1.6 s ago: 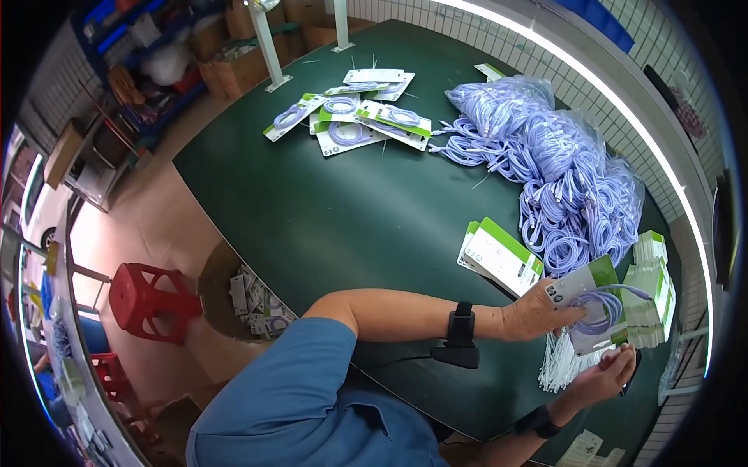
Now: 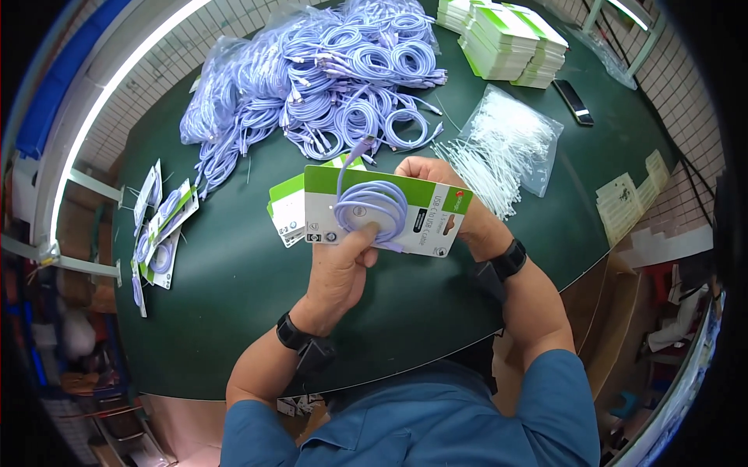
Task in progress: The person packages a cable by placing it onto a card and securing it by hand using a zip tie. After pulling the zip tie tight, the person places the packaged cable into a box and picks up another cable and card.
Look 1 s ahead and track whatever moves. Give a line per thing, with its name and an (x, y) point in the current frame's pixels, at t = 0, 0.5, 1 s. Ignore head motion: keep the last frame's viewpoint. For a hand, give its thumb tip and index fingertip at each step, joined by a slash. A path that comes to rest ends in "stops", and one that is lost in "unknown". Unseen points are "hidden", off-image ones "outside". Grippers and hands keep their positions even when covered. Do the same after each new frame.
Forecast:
green and white packaging card: (387, 211) (370, 215) (378, 219)
left hand: (377, 228)/(370, 201) (363, 233)/(349, 212) (341, 220)/(302, 175)
right hand: (394, 193)/(397, 188) (409, 167)/(400, 165) (405, 201)/(400, 182)

